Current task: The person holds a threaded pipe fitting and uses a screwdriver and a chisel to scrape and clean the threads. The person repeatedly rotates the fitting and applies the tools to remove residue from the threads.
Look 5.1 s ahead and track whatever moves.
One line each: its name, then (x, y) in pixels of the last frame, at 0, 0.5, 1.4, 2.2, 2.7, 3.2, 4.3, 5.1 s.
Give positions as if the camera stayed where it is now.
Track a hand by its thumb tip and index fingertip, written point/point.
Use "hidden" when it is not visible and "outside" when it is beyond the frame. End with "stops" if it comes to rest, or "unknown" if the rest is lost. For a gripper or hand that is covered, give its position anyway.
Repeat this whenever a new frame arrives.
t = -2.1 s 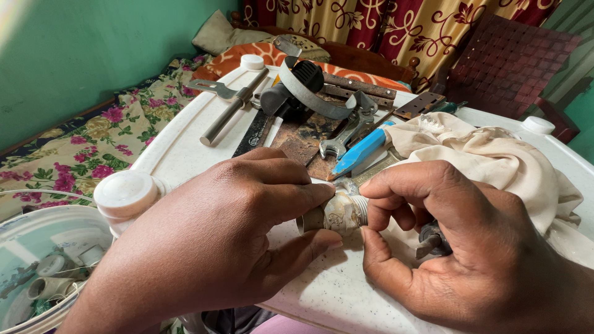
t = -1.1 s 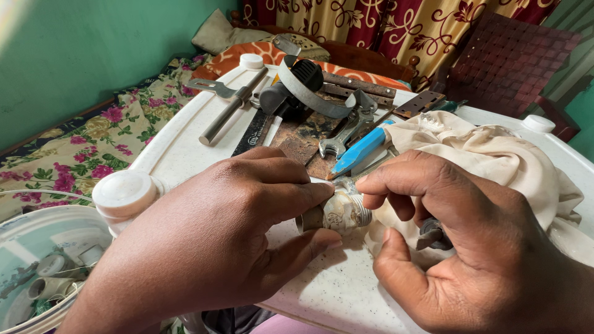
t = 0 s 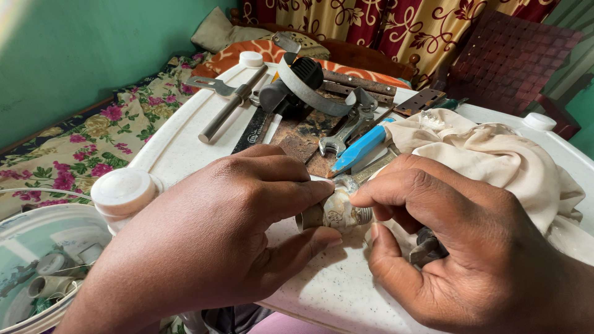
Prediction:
black-handled chisel tool: (428, 247) (428, 248) (434, 243) (435, 238) (436, 239) (439, 246) (454, 197) (412, 211)
left hand: (330, 247)/(310, 223) (329, 247)/(305, 225) (329, 247)/(305, 225) (331, 245)/(311, 221) (332, 247)/(318, 217) (332, 249)/(317, 217) (331, 249)/(318, 217) (312, 226)/(331, 173)
right hand: (375, 237)/(361, 196) (373, 242)/(360, 199) (368, 249)/(356, 206) (370, 242)/(357, 196) (370, 243)/(360, 197) (369, 242)/(361, 203) (406, 196)/(410, 153) (383, 224)/(365, 195)

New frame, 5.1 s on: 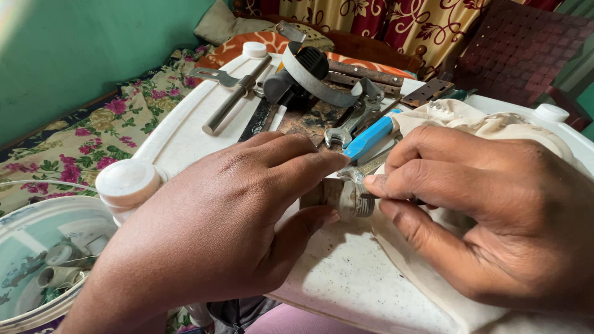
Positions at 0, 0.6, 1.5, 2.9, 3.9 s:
black-handled chisel tool: (422, 201) hidden hidden (407, 208) (382, 208)
left hand: (320, 217)/(339, 163) (321, 218)/(327, 188) (321, 211)/(327, 183) (316, 211)/(335, 178) (320, 210)/(334, 178)
right hand: (392, 215)/(373, 186) (367, 242)/(368, 189) (374, 235)/(375, 183) (380, 221)/(376, 190) (375, 239)/(373, 183)

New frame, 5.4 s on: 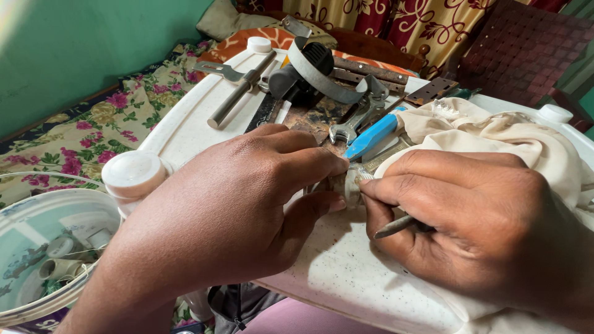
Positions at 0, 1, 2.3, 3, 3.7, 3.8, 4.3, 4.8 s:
black-handled chisel tool: (413, 222) (408, 226) (451, 201) (432, 212) (478, 153) (475, 163) (451, 202) (438, 205)
right hand: (376, 223)/(372, 188) (384, 235)/(376, 182) (380, 190)/(378, 102) (373, 197)/(414, 160) (411, 136)/(468, 82) (406, 152)/(452, 91) (373, 193)/(393, 115) (371, 196)/(416, 139)

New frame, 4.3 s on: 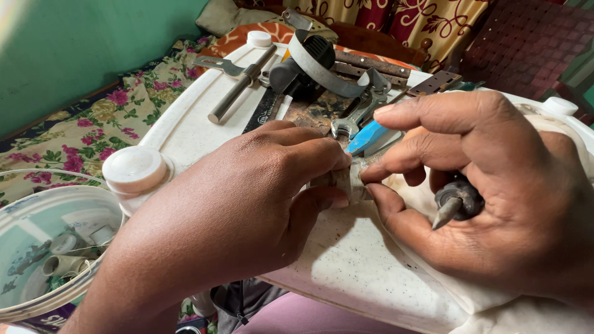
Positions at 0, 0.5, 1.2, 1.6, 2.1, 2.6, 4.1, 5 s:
black-handled chisel tool: (459, 199) (445, 202) (456, 202) (452, 202) (438, 210) (461, 198) (461, 187) (461, 179)
right hand: (378, 190)/(400, 109) (375, 193)/(423, 134) (378, 190)/(414, 109) (378, 192)/(415, 116) (373, 209)/(417, 164) (379, 187)/(406, 96) (385, 183)/(392, 145) (381, 176)/(407, 110)

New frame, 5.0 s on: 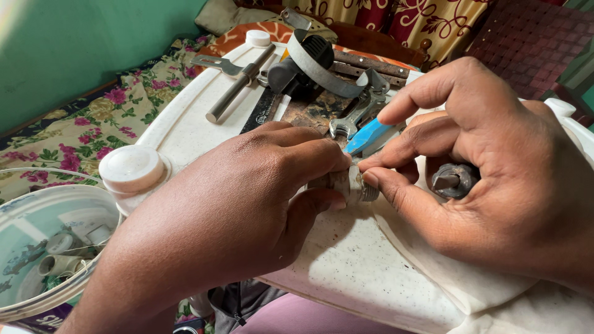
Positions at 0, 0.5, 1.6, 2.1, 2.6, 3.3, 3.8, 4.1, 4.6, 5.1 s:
threaded pipe fitting: (348, 184) (347, 184) (342, 187) (336, 179) (333, 179) (331, 176) (330, 173) (330, 176) (329, 183) (340, 179)
black-handled chisel tool: (455, 180) (442, 169) (410, 140) (444, 164) (449, 218) (459, 201) stops
left hand: (317, 204)/(330, 186) (314, 201)/(334, 183) (324, 211)/(337, 172) (324, 205)/(327, 162) (326, 203)/(321, 164) (322, 206)/(316, 166) (322, 203)/(316, 165) (325, 211)/(315, 161) (321, 211)/(321, 163) (337, 217)/(335, 159)
right hand: (377, 176)/(402, 110) (369, 171)/(400, 119) (416, 158)/(416, 111) (400, 178)/(393, 162) (396, 220)/(377, 196) (436, 43)/(413, 37) (434, 75)/(409, 75) (468, 41)/(442, 35) (466, 94)/(456, 84) (466, 101)/(461, 84)

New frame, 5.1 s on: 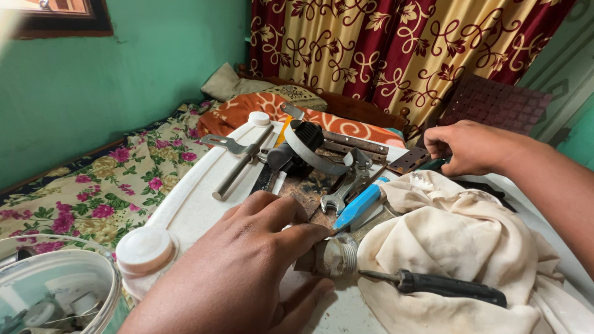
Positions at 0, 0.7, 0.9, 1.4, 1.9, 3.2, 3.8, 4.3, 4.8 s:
green-handled screwdriver: (432, 165) (478, 79) (430, 152) (393, 220) (439, 247) (462, 329) (439, 330) outside outside
left hand: (326, 296)/(324, 237) (324, 290)/(326, 249) (312, 295)/(325, 247) (323, 288)/(322, 258) (320, 291)/(316, 272) (312, 283)/(311, 284) (320, 280)/(309, 277) (319, 282)/(305, 280) (318, 282)/(303, 282)
right hand: (444, 171)/(437, 155) (484, 94)/(497, 81) (473, 147)/(476, 117) (465, 202)/(457, 163) (495, 233)/(495, 197) (475, 329)/(477, 308) (447, 324)/outside (446, 333)/outside outside/(433, 321)

